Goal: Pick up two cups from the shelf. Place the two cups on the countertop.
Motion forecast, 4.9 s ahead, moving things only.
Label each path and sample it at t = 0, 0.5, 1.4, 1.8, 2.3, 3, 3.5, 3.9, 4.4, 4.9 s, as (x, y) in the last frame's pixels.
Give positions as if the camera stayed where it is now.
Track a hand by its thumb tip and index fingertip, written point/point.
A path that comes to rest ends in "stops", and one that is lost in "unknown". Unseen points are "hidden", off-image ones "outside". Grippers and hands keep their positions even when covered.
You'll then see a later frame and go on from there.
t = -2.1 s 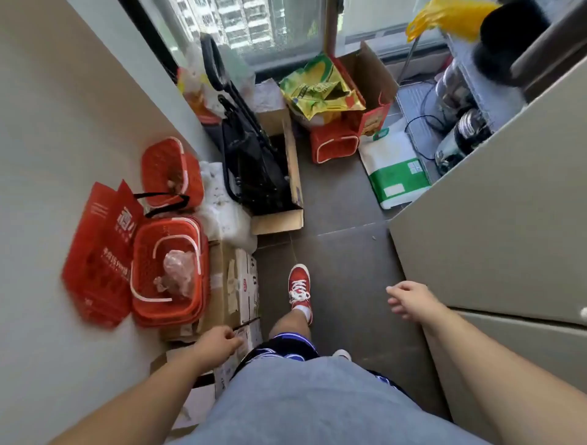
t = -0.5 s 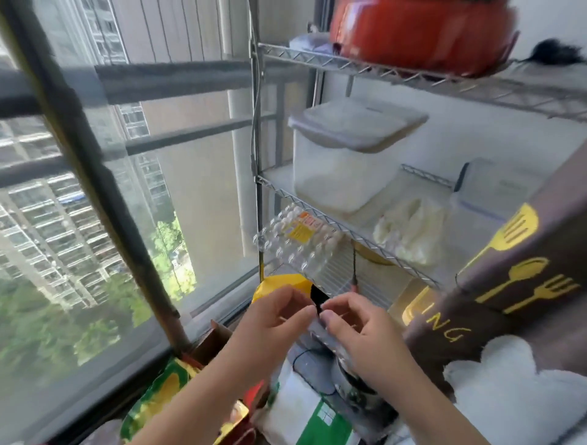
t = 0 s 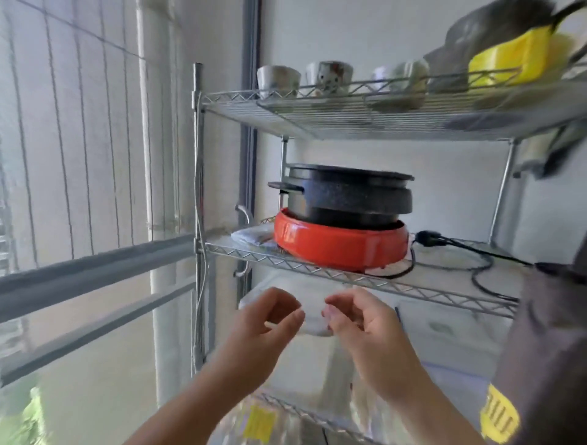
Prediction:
white handleless cup with round emblem: (278, 82) (278, 82) (281, 89) (286, 88) (257, 39) (296, 400) outside outside hidden hidden
white handleless Hello Kitty cup: (328, 79) (328, 79) (329, 85) (327, 81) (334, 31) (405, 403) outside outside hidden hidden
left hand: (302, 315)/(299, 316) (297, 129)/(284, 118) (299, 80)/(262, 56) (304, 75)/(266, 63) (272, 28)/(257, 30) (312, 406)/(312, 374) outside outside unknown
right hand: (327, 311)/(322, 303) (333, 111)/(349, 95) (308, 72)/(326, 83) (313, 80)/(320, 80) (310, 19)/(322, 14) (392, 432)/(383, 377) outside outside unknown

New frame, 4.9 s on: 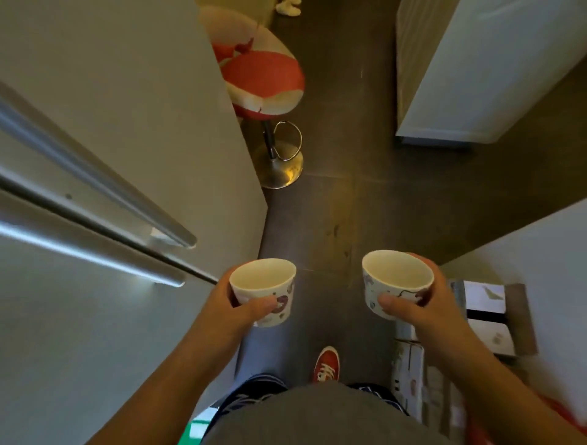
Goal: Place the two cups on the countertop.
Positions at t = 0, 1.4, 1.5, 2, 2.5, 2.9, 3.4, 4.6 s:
white handleless cup with round emblem: (264, 290) (488, 18) (491, 15) outside outside outside outside outside
white handleless Hello Kitty cup: (396, 284) (568, 60) (576, 45) outside outside outside outside outside
left hand: (274, 306)/(262, 265) (505, 12)/(482, 20) (499, 10)/(487, 15) outside outside outside outside outside
right hand: (382, 303)/(404, 254) (549, 62)/(577, 55) (562, 40)/(584, 45) outside outside outside outside outside

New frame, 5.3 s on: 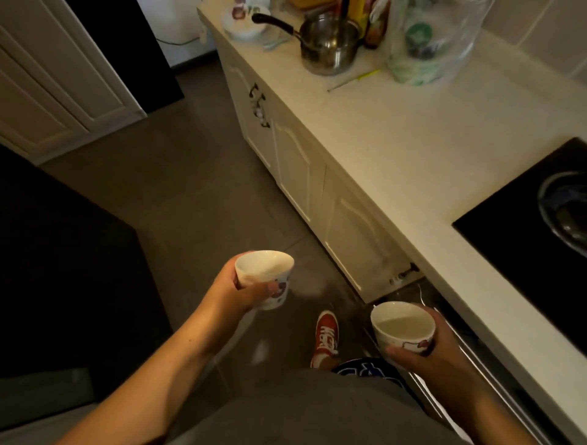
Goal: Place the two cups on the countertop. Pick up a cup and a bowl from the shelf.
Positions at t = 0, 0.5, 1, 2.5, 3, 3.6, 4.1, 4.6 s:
white handleless cup with round emblem: (265, 277) (227, 201) (241, 109) (409, 92) (414, 89) (413, 94) stops
white handleless Hello Kitty cup: (403, 329) (336, 182) (322, 137) (449, 121) stops
left hand: (277, 289)/(267, 257) (234, 202)/(227, 190) (243, 111)/(246, 104) (409, 108)/(414, 78) (417, 105)/(420, 75) (411, 106)/(410, 79) (339, 135)/(342, 135) (292, 209)/(294, 210)
right hand: (382, 355)/(402, 309) (323, 192)/(334, 164) (300, 143)/(329, 121) (425, 112)/(470, 116) (426, 118)/(473, 120) (422, 121)/(479, 122) (367, 146)/(375, 151) (268, 266)/(269, 271)

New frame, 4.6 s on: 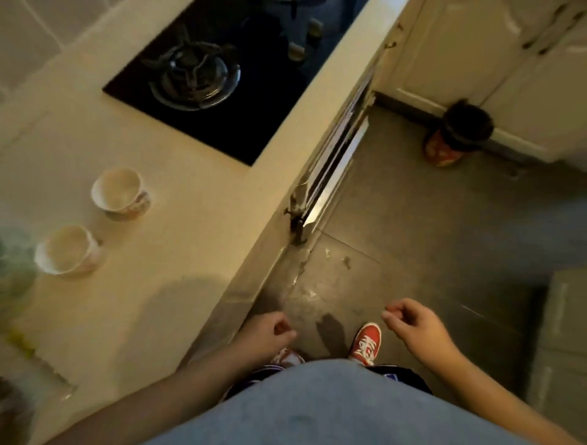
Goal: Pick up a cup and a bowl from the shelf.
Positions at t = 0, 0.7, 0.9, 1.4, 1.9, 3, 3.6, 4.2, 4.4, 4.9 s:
left hand: (297, 332)/(295, 329) (410, 288)/(406, 290) (403, 271)/(400, 272) (474, 180)/(467, 182) outside outside outside outside outside outside
right hand: (382, 316)/(383, 312) (541, 347)/(541, 346) (552, 299)/(550, 300) outside outside outside outside outside outside outside

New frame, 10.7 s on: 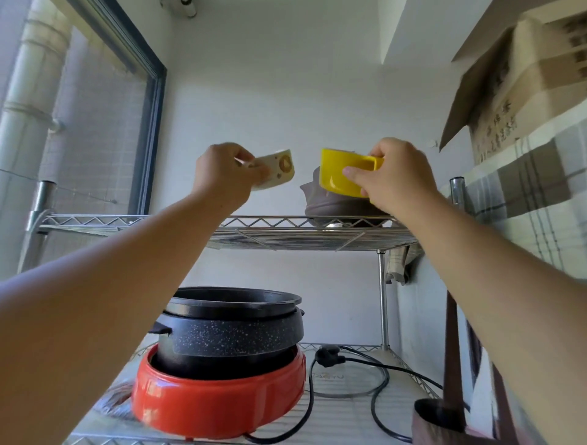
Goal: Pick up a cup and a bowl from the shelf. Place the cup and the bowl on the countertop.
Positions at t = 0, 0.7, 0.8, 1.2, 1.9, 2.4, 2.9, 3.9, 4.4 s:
small white cup with handle: (271, 170) (260, 406) outside outside hidden hidden hidden hidden hidden
yellow bowl with handle: (349, 172) (391, 430) outside outside hidden hidden hidden hidden hidden
left hand: (267, 166)/(255, 163) (246, 438)/(229, 405) outside outside unknown
right hand: (345, 166)/(367, 162) outside/(431, 436) outside unknown

